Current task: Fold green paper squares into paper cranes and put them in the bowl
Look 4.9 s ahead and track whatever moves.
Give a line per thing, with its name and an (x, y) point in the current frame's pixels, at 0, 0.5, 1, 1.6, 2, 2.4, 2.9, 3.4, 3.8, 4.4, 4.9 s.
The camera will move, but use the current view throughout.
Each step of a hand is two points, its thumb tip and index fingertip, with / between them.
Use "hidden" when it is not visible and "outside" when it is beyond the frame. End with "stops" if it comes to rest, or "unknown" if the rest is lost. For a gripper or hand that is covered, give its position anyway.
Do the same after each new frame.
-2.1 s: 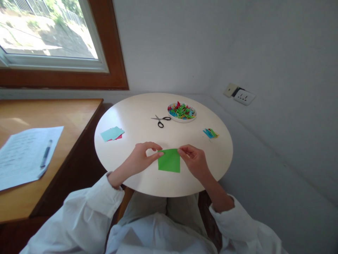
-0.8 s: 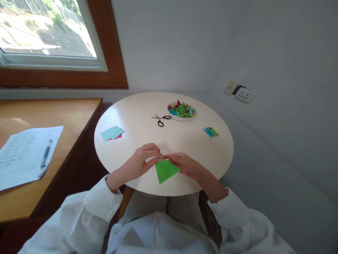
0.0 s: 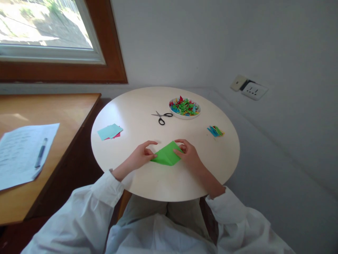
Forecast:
green paper square: (173, 152) (171, 152) (171, 152) (170, 152) (170, 152) (171, 153) (171, 153) (172, 152) (172, 152) (175, 151) (177, 124)
left hand: (157, 156)/(160, 145) (156, 157)/(160, 157) (157, 161)/(161, 160) (157, 160)/(160, 156) (156, 160)/(160, 156) (162, 163)/(164, 153) (158, 166)/(167, 156) (166, 169)/(169, 157) (165, 169)/(169, 157) (166, 169)/(168, 154) (144, 150)/(147, 145)
right hand: (174, 151)/(173, 142) (175, 151)/(170, 144) (173, 145)/(170, 140) (174, 145)/(167, 142) (174, 146)/(168, 142) (173, 145)/(169, 141) (175, 147)/(170, 142) (178, 149)/(173, 144) (178, 149)/(175, 143) (182, 149)/(178, 145) (183, 126)/(179, 122)

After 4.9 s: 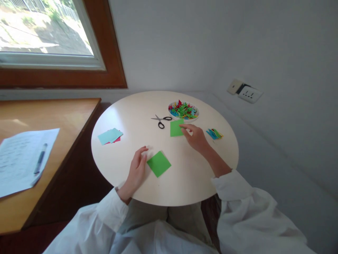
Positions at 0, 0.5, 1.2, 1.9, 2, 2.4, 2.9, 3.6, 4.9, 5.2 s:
green paper square: (177, 128) (147, 109) (138, 117) (137, 119) (137, 120) (138, 123) (146, 126) stops
light blue paper squares: (110, 136) (110, 136) (110, 136) (110, 136) (110, 136) (117, 134) (130, 130) (131, 132) (133, 128) (134, 123)
red paper square: (117, 140) (117, 140) (117, 140) (117, 140) (118, 139) (124, 137) (131, 134) (129, 137) (131, 132) (133, 132)
left hand: (145, 154)/(147, 150) (145, 154)/(147, 154) (144, 154)/(147, 154) (132, 148)/(135, 144) (123, 141)/(123, 135) (124, 139)/(122, 133) (131, 132)/(131, 129) (127, 130)/(129, 133) (128, 132)/(132, 131) (131, 122)/(130, 120)
right hand: (182, 130)/(178, 126) (155, 119)/(152, 112) (148, 126)/(145, 124) (150, 127)/(146, 123) (149, 127)/(146, 121) (145, 129)/(144, 122) (152, 133)/(151, 128) (144, 136)/(141, 131) (139, 131)/(138, 126) (139, 127)/(142, 117)

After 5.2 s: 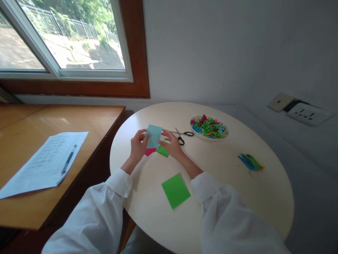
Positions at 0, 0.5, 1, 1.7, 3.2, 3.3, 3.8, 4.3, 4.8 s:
light blue paper squares: (153, 136) (162, 137) (165, 134) (165, 134) (160, 139) (159, 141) (153, 137) (152, 140) (152, 143)
left hand: (150, 135)/(149, 133) (161, 140)/(157, 135) (162, 142)/(156, 146) (158, 138)/(156, 141) (157, 137)/(155, 143) (157, 138)/(155, 143) (150, 135)/(147, 140) (147, 137)/(146, 134) (146, 137)/(143, 132)
right hand: (158, 141)/(161, 130) (166, 136)/(168, 135) (169, 134)/(170, 135) (172, 132)/(172, 136) (164, 137)/(166, 142) (163, 138)/(165, 143) (169, 134)/(168, 136) (171, 142)/(170, 143) (176, 179)/(172, 173)

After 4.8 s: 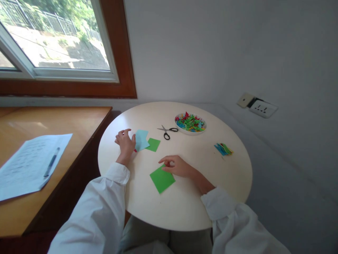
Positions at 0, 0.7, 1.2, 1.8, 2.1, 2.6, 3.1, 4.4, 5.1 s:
green paper square: (162, 179) (172, 156) (174, 158) (176, 161) stops
left hand: (134, 134)/(131, 130) (171, 161)/(171, 159) (172, 162)/(170, 165) (169, 162)/(171, 162) (170, 165)/(174, 165) (170, 167)/(176, 167) (170, 167)/(175, 167) (170, 165)/(174, 166) (173, 169)/(177, 166)
right hand: (163, 168)/(159, 165) (178, 150)/(176, 146) (183, 163)/(177, 158) (181, 160)/(180, 164) (181, 159)/(180, 163) (180, 160)/(178, 159) stops

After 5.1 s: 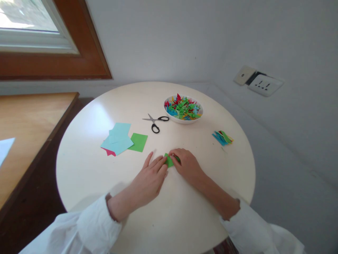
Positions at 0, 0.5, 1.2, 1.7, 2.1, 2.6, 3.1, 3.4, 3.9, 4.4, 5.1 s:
green paper square: (168, 161) (167, 162) (169, 161) (169, 161) (168, 162) (169, 162) (169, 161) (169, 161) (168, 163) (163, 167) (159, 145)
left hand: (165, 174)/(170, 168) (170, 179)/(175, 165) (168, 179)/(173, 167) (164, 179)/(170, 166) (153, 183)/(159, 170) (159, 180)/(163, 173) (158, 182)/(162, 170) (158, 183)/(163, 169) (157, 184)/(164, 169) (154, 181)/(160, 166) (153, 142)/(157, 138)
right hand: (172, 156)/(169, 158) (171, 157)/(169, 157) (189, 155)/(180, 152) (182, 172)/(170, 166) (181, 172)/(170, 166) (180, 170)/(173, 165) (183, 165)/(177, 159) (169, 165)/(169, 145) (172, 164)/(168, 148) (172, 170)/(166, 173) (169, 146)/(164, 148)

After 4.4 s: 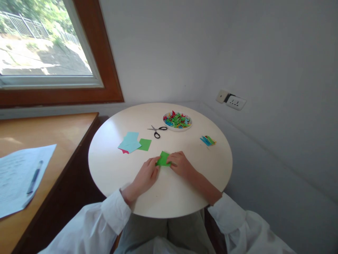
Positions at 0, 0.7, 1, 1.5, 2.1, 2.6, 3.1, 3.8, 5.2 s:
green paper square: (164, 159) (161, 145) (161, 143) (163, 140) stops
left hand: (157, 167)/(161, 158) (156, 143)/(159, 141) (156, 140)/(158, 137) (155, 142)/(159, 140) (161, 145)/(160, 143) (162, 147)/(160, 139) (162, 146)/(161, 148) (161, 147)/(159, 148) (162, 147)/(162, 147)
right hand: (171, 163)/(166, 165) (168, 145)/(164, 146) (168, 145)/(165, 144) (168, 143)/(167, 143) (166, 146)/(167, 146) (164, 147)/(167, 146) (165, 147)/(166, 144) (165, 146)/(166, 138) (164, 145)/(166, 138)

